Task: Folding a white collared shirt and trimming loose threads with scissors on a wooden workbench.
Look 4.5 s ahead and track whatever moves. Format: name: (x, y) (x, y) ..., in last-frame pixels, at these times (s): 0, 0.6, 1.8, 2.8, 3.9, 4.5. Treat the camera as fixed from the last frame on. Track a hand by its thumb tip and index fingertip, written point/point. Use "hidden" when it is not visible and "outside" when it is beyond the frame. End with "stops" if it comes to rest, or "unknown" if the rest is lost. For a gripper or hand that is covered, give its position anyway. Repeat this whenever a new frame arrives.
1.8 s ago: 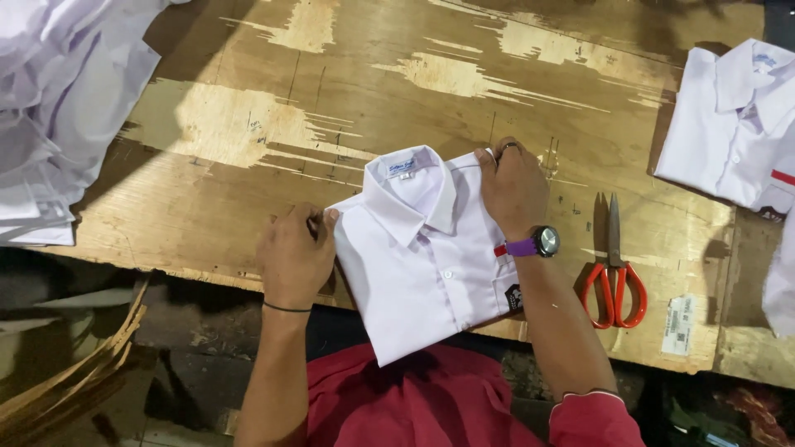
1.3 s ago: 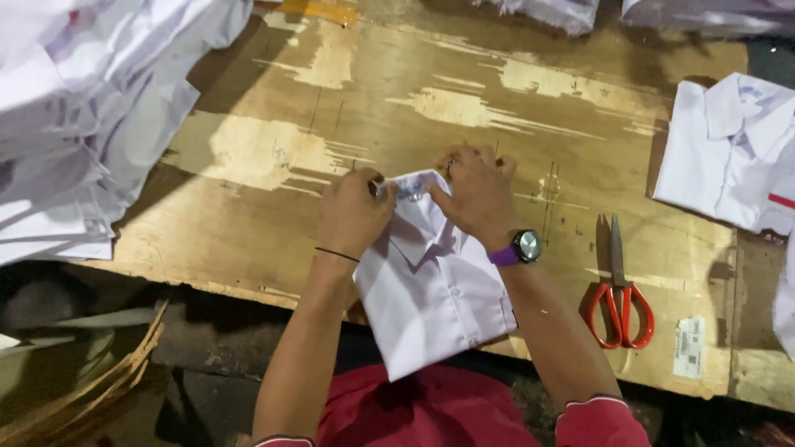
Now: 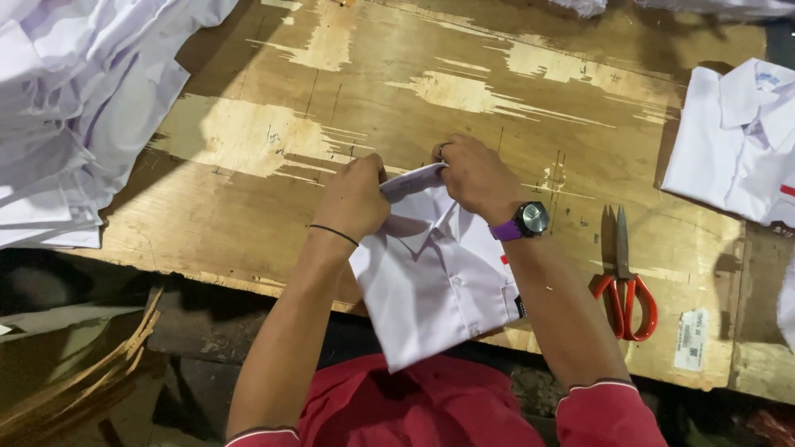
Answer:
folded white collared shirt: (435, 269) (438, 270) (440, 261) (430, 245) (421, 201) (419, 201)
left hand: (378, 192)/(382, 187) (388, 216)/(390, 200) (340, 224)/(331, 222) (352, 183)/(345, 177) (349, 276)/(369, 262) (419, 243)/(426, 215)
right hand: (438, 171)/(444, 170) (458, 170)/(443, 159) (494, 166)/(502, 169) (495, 175)/(503, 152) (511, 264)/(499, 252) (495, 278)/(470, 253)

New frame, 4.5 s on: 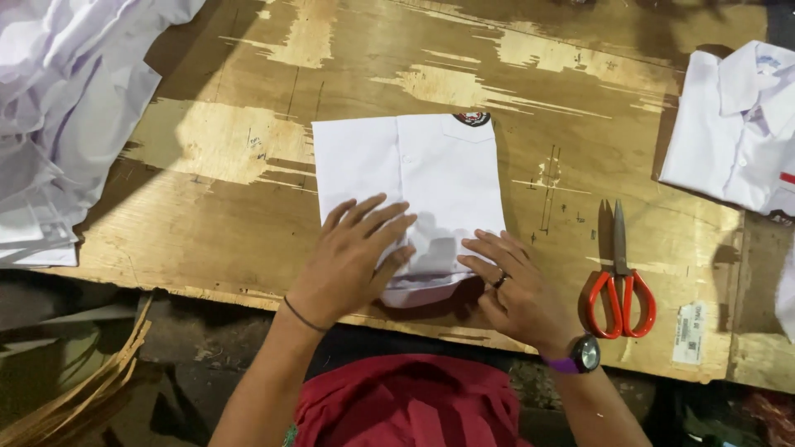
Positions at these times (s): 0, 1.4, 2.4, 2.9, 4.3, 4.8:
folded white collared shirt: (407, 202) (416, 203) (414, 209) (409, 201) (417, 141) (421, 178)
red-handled scissors: (620, 271) (601, 278) (557, 198) (606, 242) hidden (603, 238)
left hand: (407, 249)/(414, 219) (408, 139)/(411, 141) (452, 130)/(447, 129) (311, 323)/(308, 334) (305, 84)/(306, 49) (321, 248)/(338, 249)
right hand: (488, 280)/(461, 257) (598, 305)/(603, 278) (546, 223)/(567, 188) (600, 256)/(622, 232) (531, 78)/(544, 30) (517, 234)/(520, 229)

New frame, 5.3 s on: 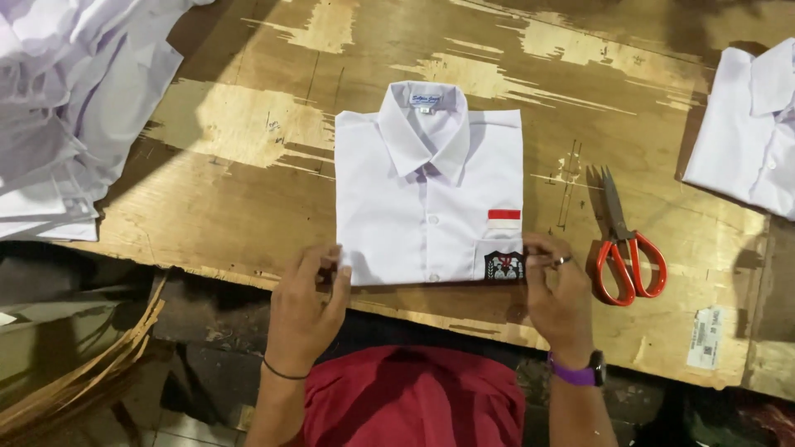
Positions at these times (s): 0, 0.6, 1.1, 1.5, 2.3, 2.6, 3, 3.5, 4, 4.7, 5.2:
left hand: (347, 269)/(342, 256) (437, 251)/(435, 215) (438, 261)/(437, 214) (439, 213)/(429, 183) (429, 213)/(425, 182) (434, 213)/(430, 178) (432, 214)/(430, 182) (436, 216)/(429, 181) (438, 216)/(429, 183) (437, 215)/(428, 182) (443, 218)/(430, 188)
right hand: (530, 261)/(522, 244) (444, 234)/(429, 199) (444, 220)/(435, 186) (437, 168)/(441, 150) (430, 162)/(439, 158) (434, 161)/(440, 157) (432, 160)/(437, 165) (431, 160)/(435, 153) (425, 158)/(432, 154) (413, 163)/(435, 149) (398, 154)/(437, 142)

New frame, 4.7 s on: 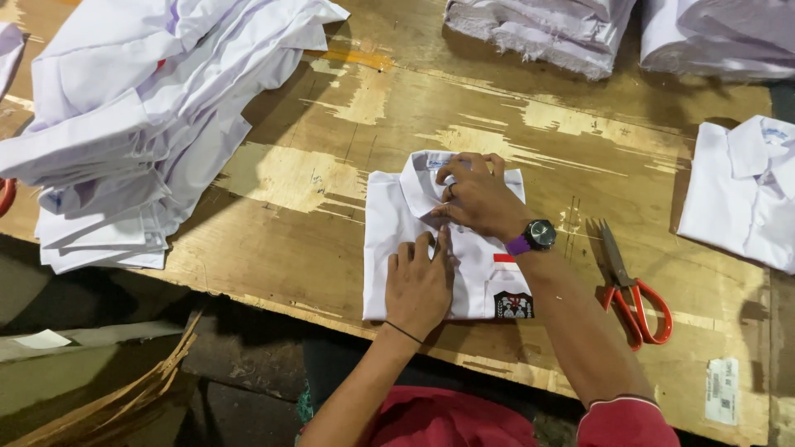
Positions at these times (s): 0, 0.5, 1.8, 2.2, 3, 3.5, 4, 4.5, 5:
left hand: (451, 260)/(443, 231) (456, 262)/(445, 236) (505, 315)/(506, 271) (458, 228)/(447, 194) (373, 171)/(368, 166) (364, 179)/(362, 179) (486, 294)/(485, 253) (490, 310)/(489, 266) (483, 194)/(458, 182)
right hand: (431, 216)/(450, 205) (418, 208)/(452, 198) (412, 185)/(438, 192) (513, 224)/(513, 207) (507, 175)/(517, 187) (519, 177)/(521, 182) (485, 206)/(494, 180) (483, 204)/(493, 176) (491, 201)/(491, 180)

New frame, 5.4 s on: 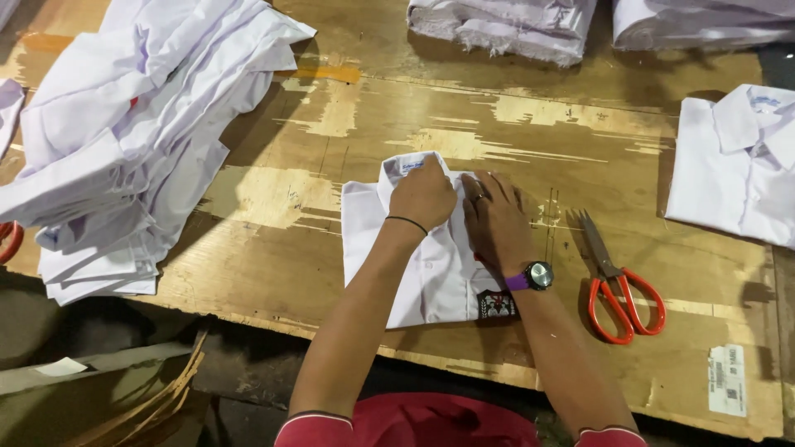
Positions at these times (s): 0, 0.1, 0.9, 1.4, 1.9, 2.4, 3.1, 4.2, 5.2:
folded white collared shirt: (432, 246) (431, 247) (430, 245) (430, 246) (425, 249) (425, 243) (418, 238) (424, 259) (428, 260)
left hand: (447, 183)/(437, 181) (455, 181)/(437, 175) (439, 183)/(455, 155) (381, 175)/(367, 144) (355, 201)/(342, 199) (351, 185)/(349, 173) (305, 192)/(310, 195) (377, 229)/(369, 218) (349, 206)/(345, 206)
right hand: (464, 202)/(464, 178) (466, 203)/(467, 176) (463, 200)/(478, 169) (480, 189)/(493, 167) (477, 191)/(497, 188) (498, 174)/(504, 177) (557, 169)/(547, 166) (391, 184)/(405, 203) (468, 194)/(466, 186)

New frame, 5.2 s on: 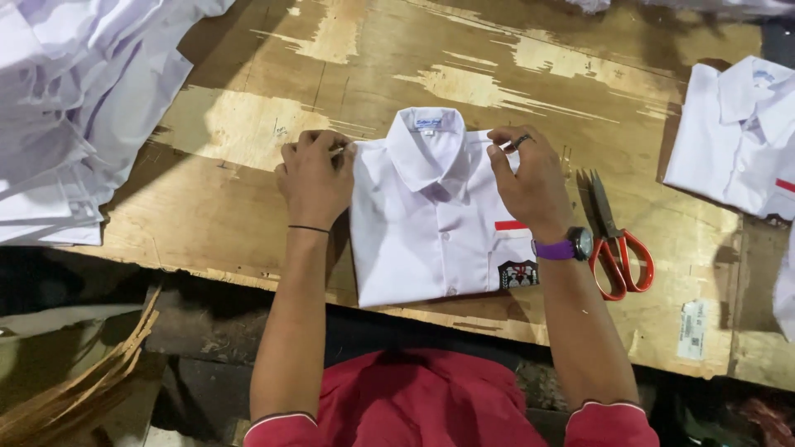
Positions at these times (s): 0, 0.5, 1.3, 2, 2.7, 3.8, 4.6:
left hand: (351, 150)/(345, 150) (354, 153)/(350, 151) (345, 147)/(353, 140) (319, 152)/(315, 131) (440, 274)/(418, 222) (422, 329)/(440, 302) (473, 337)/(484, 303)
right hand: (496, 144)/(493, 135) (499, 139)/(505, 130) (514, 133)/(512, 129) (529, 150)/(537, 138) (456, 248)/(460, 210) (438, 249)/(437, 213) (455, 199)/(455, 168)

